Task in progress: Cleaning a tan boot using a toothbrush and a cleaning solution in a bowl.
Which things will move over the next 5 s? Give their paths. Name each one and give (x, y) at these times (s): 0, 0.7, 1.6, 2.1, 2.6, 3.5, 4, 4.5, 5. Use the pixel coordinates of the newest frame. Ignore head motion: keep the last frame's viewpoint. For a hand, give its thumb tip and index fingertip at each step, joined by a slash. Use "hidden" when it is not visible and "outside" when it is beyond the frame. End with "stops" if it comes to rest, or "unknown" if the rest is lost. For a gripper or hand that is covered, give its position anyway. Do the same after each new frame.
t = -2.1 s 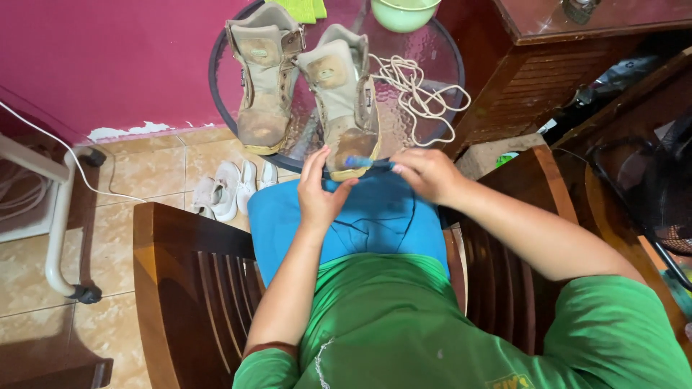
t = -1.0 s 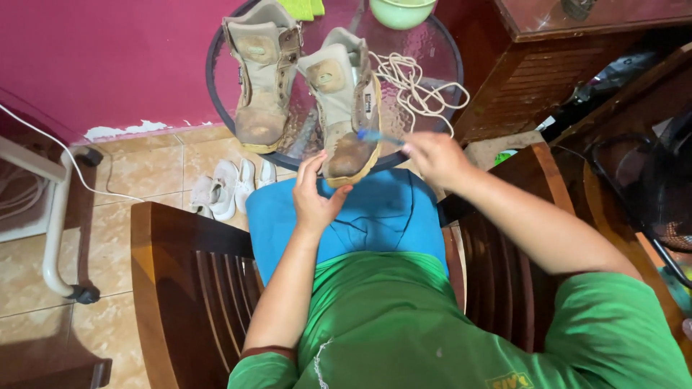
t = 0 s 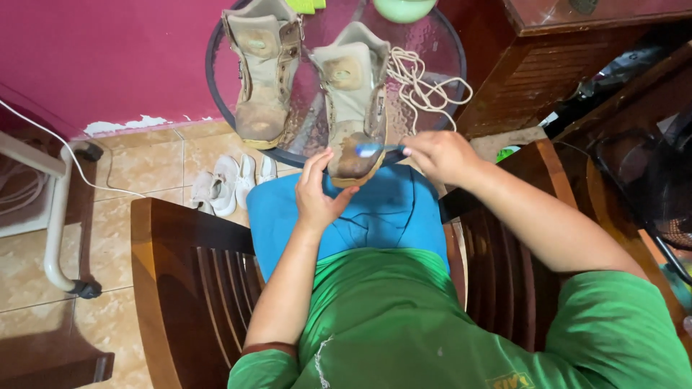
tan boot: (354, 105) (356, 105) (350, 104) (366, 108) (365, 108) (352, 105) (367, 111) stops
blue toothbrush: (385, 148) (380, 165) (393, 139) (384, 147) (379, 161) (380, 158) (391, 144) (405, 123) (417, 112)
left hand: (361, 186)/(333, 155) (363, 187)/(335, 156) (364, 183)/(335, 154) (370, 190)/(342, 156) (379, 189)/(341, 149) (357, 177)/(328, 150) (351, 183)/(334, 153) (343, 179)/(329, 150) (342, 178)/(329, 152)
right hand: (405, 151)/(398, 144) (402, 165)/(394, 155) (415, 144)/(408, 135) (409, 153)/(404, 148) (401, 163)/(394, 156) (399, 162)/(397, 156) (412, 148)/(404, 140) (425, 131)/(419, 121) (437, 121)/(429, 112)

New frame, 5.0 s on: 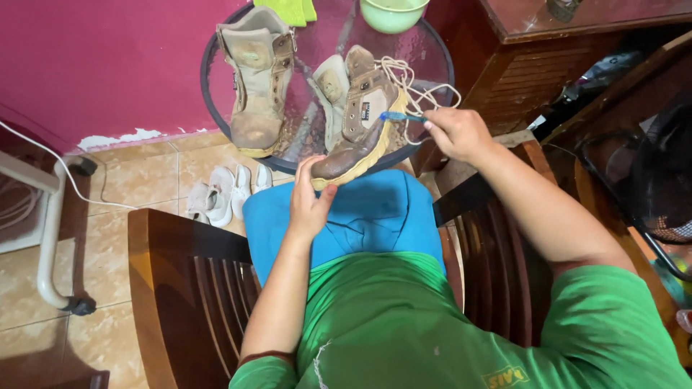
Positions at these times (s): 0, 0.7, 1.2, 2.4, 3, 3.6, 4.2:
blue toothbrush: (408, 118) (394, 149) (396, 146) (387, 147) (399, 132) (376, 161) (383, 161)
left hand: (336, 183)/(323, 159) (344, 186)/(327, 160) (344, 187)/(328, 160) (349, 189)/(330, 162) stops
right hand: (427, 126)/(420, 117) (411, 151)/(408, 147) (409, 148)/(407, 144) (411, 151)/(405, 141) (423, 137)/(418, 128) (401, 162)/(398, 156) (407, 160)/(401, 156)

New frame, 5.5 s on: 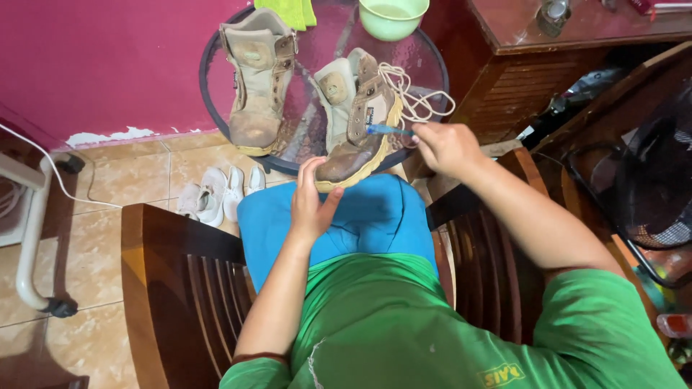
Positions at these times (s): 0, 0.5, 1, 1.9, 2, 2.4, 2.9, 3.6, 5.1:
blue toothbrush: (394, 131) (378, 150) (377, 147) (387, 147) (394, 133) (393, 134) (397, 132) (382, 154) (389, 147)
right hand: (416, 140)/(413, 134) (403, 156)/(403, 151) (401, 157)/(402, 155) (408, 151)/(407, 142) (415, 139)/(412, 131) (410, 141)/(410, 136) (416, 139)/(412, 133) (399, 156)/(391, 147) (400, 150)/(398, 146)

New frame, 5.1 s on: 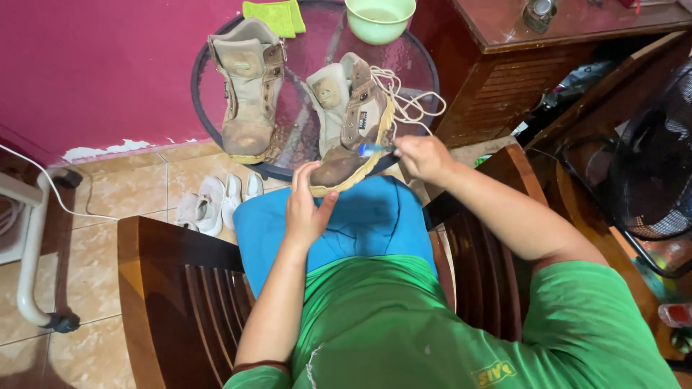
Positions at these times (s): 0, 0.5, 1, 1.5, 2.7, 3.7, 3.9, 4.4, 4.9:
blue toothbrush: (384, 149) (383, 135) (383, 138) (394, 124) (378, 156) (373, 159) (387, 129) (383, 134) (377, 153)
right hand: (394, 152)/(392, 148) (397, 142)/(398, 138) (401, 144)/(406, 143) (410, 135)/(408, 134) (394, 159)/(391, 154) (389, 162)/(394, 161) (405, 139)/(408, 137) (399, 145)/(400, 141) (395, 157)/(393, 152)

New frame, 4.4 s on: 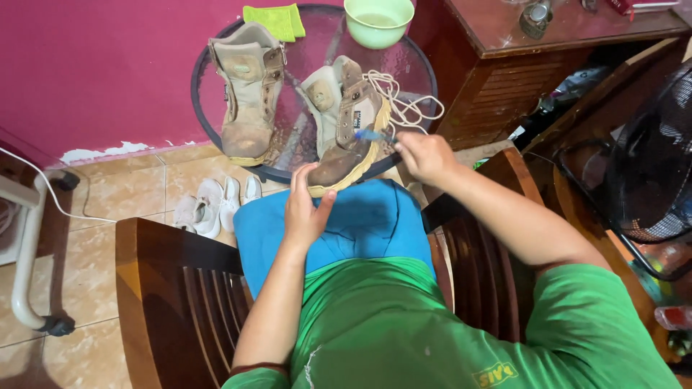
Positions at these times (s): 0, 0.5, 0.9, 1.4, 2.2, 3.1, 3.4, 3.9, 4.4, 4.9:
blue toothbrush: (381, 137) (375, 156) (383, 143) (382, 152) (372, 165) (375, 151) (393, 127) (377, 159) (365, 177) (373, 154)
right hand: (396, 148)/(398, 144) (392, 160)/(390, 154) (400, 151)/(400, 148) (395, 157)/(400, 157) (387, 170)/(393, 165) (400, 163)/(393, 153) (413, 143)/(407, 136) (402, 168)/(396, 156) (396, 178)/(389, 170) (400, 165)/(391, 153)

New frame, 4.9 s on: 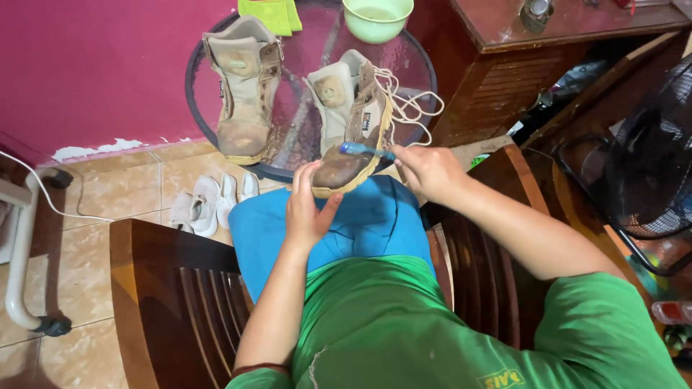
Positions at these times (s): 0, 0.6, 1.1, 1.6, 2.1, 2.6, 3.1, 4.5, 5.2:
tan boot: (350, 121) (353, 122) (359, 126) (362, 130) (363, 132) (367, 133) (367, 132) (348, 122) (344, 122)
blue toothbrush: (371, 151) (370, 153) (364, 172) (356, 191) (357, 187) (363, 174) (376, 164) (364, 182) (377, 163)
left hand: (341, 193)/(318, 165) (347, 196)/(322, 165) (351, 200)/(328, 167) (355, 205)/(331, 169) (356, 206)/(333, 168) (360, 211)/(336, 171) (361, 210)/(337, 171) (352, 196)/(324, 166) (348, 193)/(321, 165)
right hand: (399, 162)/(389, 150) (397, 163)/(389, 152) (395, 179)/(386, 168) (391, 194)/(378, 182) (400, 190)/(387, 179) (402, 179)/(388, 167) (409, 170)/(398, 157) (389, 187)/(377, 176) (396, 171)/(390, 160)

